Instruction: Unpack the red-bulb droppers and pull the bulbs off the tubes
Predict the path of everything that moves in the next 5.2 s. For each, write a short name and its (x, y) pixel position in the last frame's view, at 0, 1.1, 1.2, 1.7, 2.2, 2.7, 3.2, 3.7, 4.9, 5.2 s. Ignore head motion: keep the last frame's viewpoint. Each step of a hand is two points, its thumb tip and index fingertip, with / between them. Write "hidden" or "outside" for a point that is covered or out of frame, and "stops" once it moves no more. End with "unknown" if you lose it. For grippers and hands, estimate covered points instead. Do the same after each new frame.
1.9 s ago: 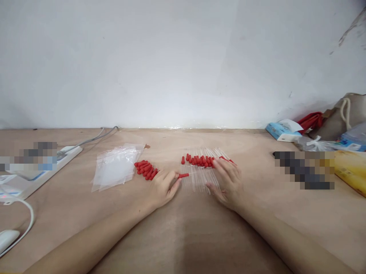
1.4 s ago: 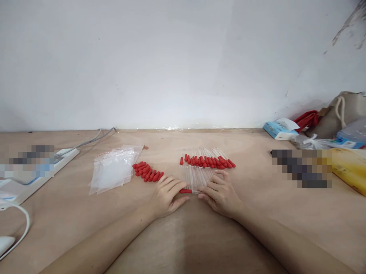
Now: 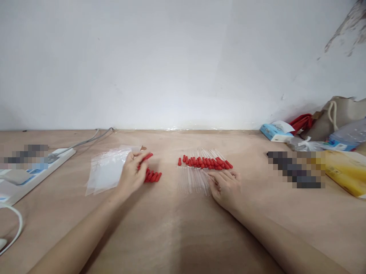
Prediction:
red rubber bulb: (180, 162) (180, 162) (180, 162) (176, 157) (181, 186) (181, 193) (184, 198) (146, 156) (130, 164) (130, 167)
clear dropper tube: (180, 154) (180, 154) (180, 154) (179, 151) (195, 187) (193, 194) (193, 198) (213, 173) hidden hidden
left hand: (147, 160)/(151, 153) (156, 161)/(153, 162) (170, 164)/(166, 164) (176, 157)/(173, 162) (176, 188)/(176, 187) (185, 196)/(185, 192) (182, 197)/(181, 199) (144, 159)/(149, 154) (133, 157)/(131, 164) (132, 157)/(129, 164)
right hand: (212, 177)/(208, 175) (206, 179)/(206, 178) (207, 179)/(207, 177) (211, 175)/(211, 178) (201, 190)/(196, 180) (195, 195)/(195, 193) (201, 198)/(199, 198) (215, 176)/(213, 175) (210, 176)/(211, 175) (211, 176)/(211, 176)

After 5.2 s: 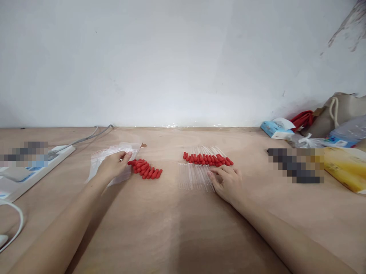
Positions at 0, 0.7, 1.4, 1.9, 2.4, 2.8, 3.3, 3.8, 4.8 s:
red rubber bulb: hidden (186, 157) (174, 180) (182, 189) (185, 199) (173, 188) (143, 162) (142, 161) hidden
clear dropper tube: hidden (187, 149) (190, 173) (194, 192) (195, 201) (204, 188) (199, 173) hidden hidden
left hand: (132, 153)/(129, 160) (186, 156)/(184, 158) (172, 184)/(171, 184) (179, 193)/(185, 185) (180, 200)/(183, 200) (170, 190)/(176, 187) (152, 163)/(150, 160) (153, 163)/(152, 163) (164, 155)/(162, 154)
right hand: (211, 172)/(212, 172) (218, 170)/(218, 171) (215, 180)/(212, 174) (197, 194)/(193, 187) (199, 201)/(197, 199) (210, 192)/(204, 186) (202, 176)/(199, 176) (195, 193)/(197, 179) (208, 176)/(209, 163)

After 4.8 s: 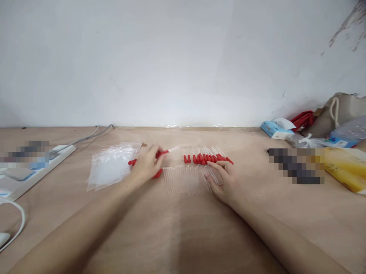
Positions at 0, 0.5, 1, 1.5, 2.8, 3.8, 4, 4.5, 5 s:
red rubber bulb: (163, 154) (181, 187) (184, 193) (155, 152) hidden hidden hidden hidden hidden
clear dropper tube: (174, 148) (193, 189) (193, 194) (203, 172) hidden hidden hidden hidden hidden
red rubber bulb: (185, 159) (185, 159) (185, 159) (185, 159) (185, 160) (174, 173) (175, 190) (181, 196) (163, 187)
clear dropper tube: hidden hidden hidden hidden (185, 151) (191, 167) (193, 190) (190, 197) (215, 173)
left hand: (165, 155)/(163, 154) (180, 187)/(181, 183) (178, 190)/(181, 192) (152, 155)/(156, 151) (185, 156)/(179, 161) (176, 174)/(175, 174) (175, 192)/(176, 190) (181, 198)/(182, 195) (159, 189)/(165, 184)
right hand: (208, 175)/(209, 163) (196, 192)/(193, 185) (198, 195)/(197, 194) (208, 175)/(205, 172) (213, 169)/(213, 172) (216, 175)/(219, 159) (202, 192)/(198, 179) (193, 199)/(190, 196) (218, 175)/(213, 170)

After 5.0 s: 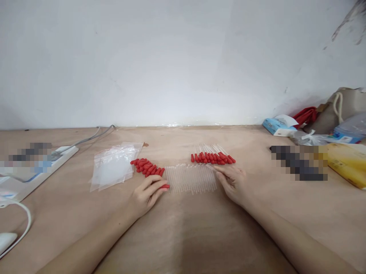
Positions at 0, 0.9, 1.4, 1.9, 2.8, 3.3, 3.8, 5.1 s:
red rubber bulb: (193, 158) (193, 158) (193, 158) (189, 156) (184, 186) (186, 189) (189, 198) (137, 155)
clear dropper tube: hidden hidden (192, 150) (191, 149) (196, 193) (197, 192) (198, 200) (218, 176)
left hand: (162, 188)/(167, 183) (161, 170)/(158, 169) (192, 161)/(188, 163) (189, 156)/(186, 158) (176, 189)/(178, 189) (187, 193)/(188, 189) (188, 198)/(186, 200) (139, 155)/(136, 157)
right hand: (220, 174)/(215, 169) (217, 176)/(215, 174) (225, 167)/(221, 167) (224, 169)/(220, 169) (202, 196)/(198, 187) (205, 190)/(199, 189) (201, 198)/(200, 196) (219, 175)/(219, 174)

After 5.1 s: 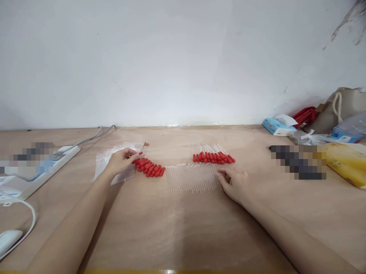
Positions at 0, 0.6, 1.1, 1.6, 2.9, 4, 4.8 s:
red rubber bulb: (194, 158) (194, 158) (194, 156) (188, 147) (190, 195) (151, 162) (137, 159)
clear dropper tube: hidden hidden (193, 148) (192, 143) (200, 196) (222, 170) (219, 176)
left hand: (140, 155)/(137, 156) (138, 151)/(137, 154) (197, 163)/(192, 158) (187, 153)/(184, 156) (189, 199)/(194, 191) (150, 165)/(153, 157) (137, 158)/(136, 159)
right hand: (219, 174)/(219, 173) (219, 171)/(219, 172) (223, 168)/(222, 171) (223, 168)/(222, 168) (202, 197)/(198, 191) (228, 172)/(223, 170) (220, 174)/(218, 173)

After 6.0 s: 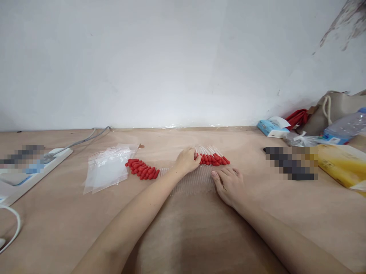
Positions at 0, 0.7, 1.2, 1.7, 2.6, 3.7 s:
red rubber bulb: (196, 156) (181, 191) (182, 196) (185, 202) (154, 174) (126, 162)
clear dropper tube: (197, 149) (197, 193) (193, 197) (193, 202) (216, 170) (216, 177)
left hand: (200, 156)/(195, 160) (175, 193)/(176, 193) (181, 201)/(185, 191) (179, 202)/(181, 205) (148, 179)/(154, 170) (127, 153)/(128, 155)
right hand: (214, 173)/(214, 179) (204, 188)/(203, 174) (194, 196)/(193, 196) (197, 202)/(193, 201) (219, 175)/(214, 169) (218, 171)/(216, 171)

